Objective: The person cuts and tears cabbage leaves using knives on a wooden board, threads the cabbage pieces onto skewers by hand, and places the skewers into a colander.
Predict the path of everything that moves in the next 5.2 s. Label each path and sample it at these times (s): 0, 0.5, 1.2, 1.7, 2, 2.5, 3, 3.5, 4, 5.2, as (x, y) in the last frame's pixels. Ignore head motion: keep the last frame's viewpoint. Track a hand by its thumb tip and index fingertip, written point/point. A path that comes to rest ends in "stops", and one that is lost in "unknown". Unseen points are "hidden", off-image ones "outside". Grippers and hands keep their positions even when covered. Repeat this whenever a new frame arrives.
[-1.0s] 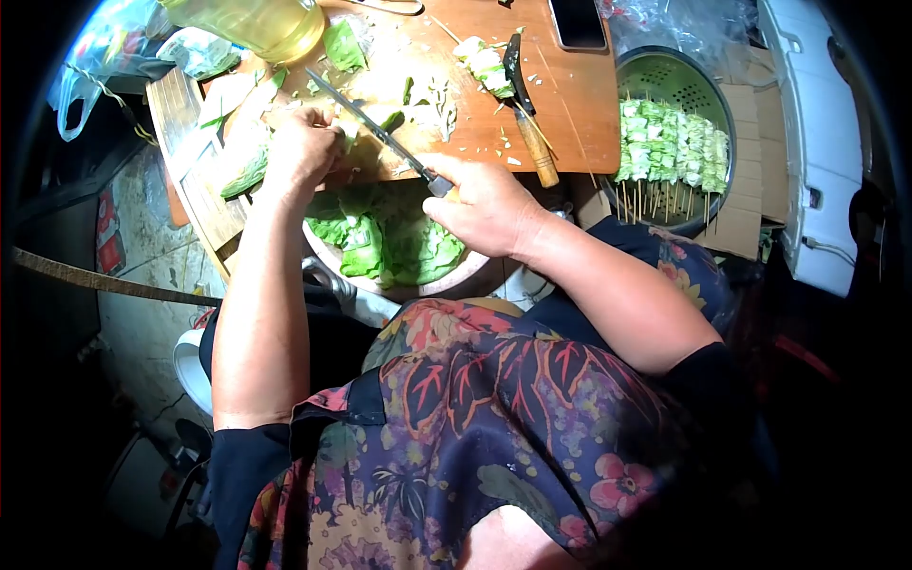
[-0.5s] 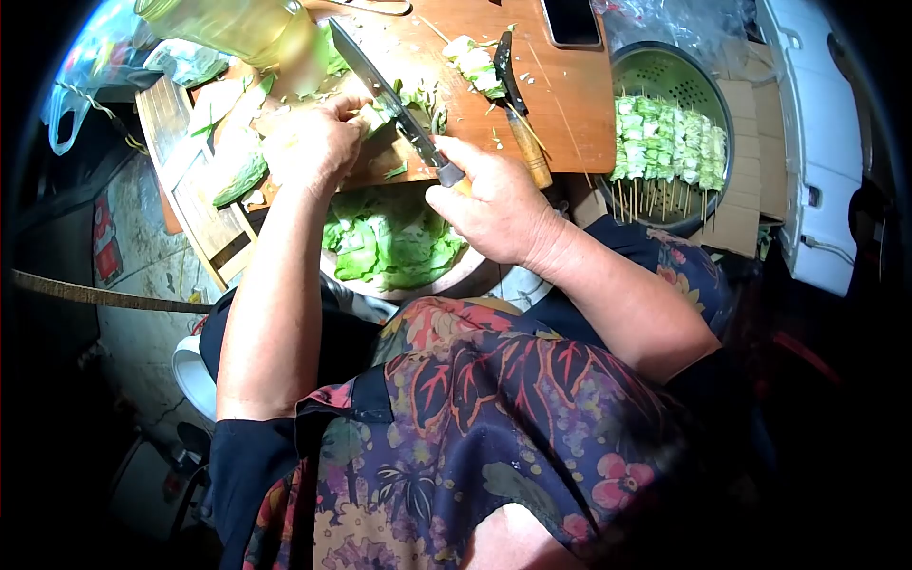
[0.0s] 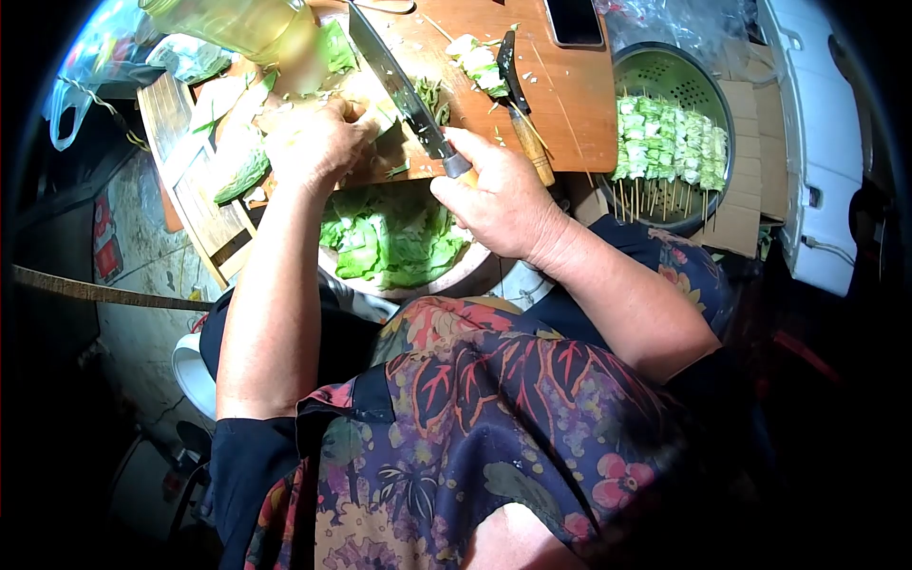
cleaver with wooden handle: (405, 97) (407, 112) (398, 154) (389, 156) (389, 156) (389, 156) (389, 156) (389, 156) (389, 156) (412, 173)
bamboo skewer threaded with cabbage: (479, 66) (479, 66) (479, 66) (477, 65) (452, 60) (352, 164) (352, 169) (354, 167) (350, 168) (324, 243)
folded cabbage piece: (375, 117) (357, 105) (289, 108) (317, 104) (300, 105) (262, 110) (279, 109) (311, 118) (304, 121) hidden
left hand: (377, 125)/(368, 125) (348, 111)/(346, 110) (281, 106)/(290, 102) (317, 112)/(316, 102) (303, 113)/(296, 100) (263, 104)/(267, 99) (287, 120)/(268, 98) (288, 130)/(296, 107) (292, 153)/(311, 118) (328, 252)/(309, 220)
right hand: (447, 185)/(440, 153) (454, 187)/(444, 144) (471, 188)/(446, 151) (513, 105)/(530, 101) (482, 103)/(497, 106) (421, 206)/(433, 198) (408, 214)/(422, 212) (392, 217)/(412, 219) (393, 220)/(407, 216) (486, 198)/(484, 176)

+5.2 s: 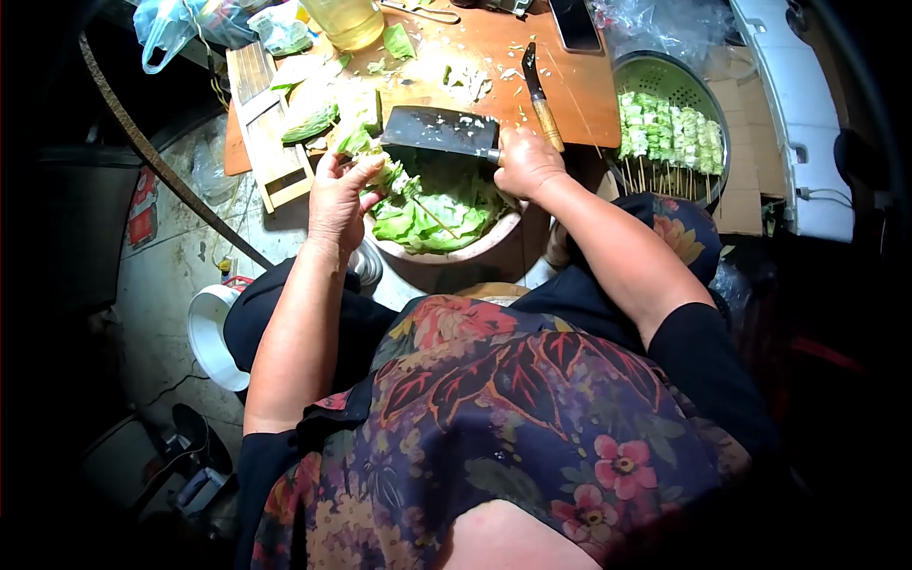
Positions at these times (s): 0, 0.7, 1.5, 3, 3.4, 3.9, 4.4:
cleaver with wooden handle: (449, 134) (396, 258) (445, 247) (429, 259) (416, 274) (435, 252) (424, 270)
bamboo skewer threaded with cabbage: (373, 160) (423, 229) (370, 246) (383, 246) (388, 271) (370, 242) (373, 262)
left hand: (377, 161)/(365, 143) (403, 244)/(402, 231) (372, 261)/(358, 240) (400, 259)/(388, 235) (416, 263)/(409, 246) (377, 251)/(365, 237) (399, 255)/(381, 237)
right hand: (508, 157)/(507, 141) (486, 297)/(484, 270) (508, 293)/(501, 273) (497, 302)/(484, 277) (493, 308)/(490, 288) (502, 297)/(493, 277) (496, 307)/(489, 283)

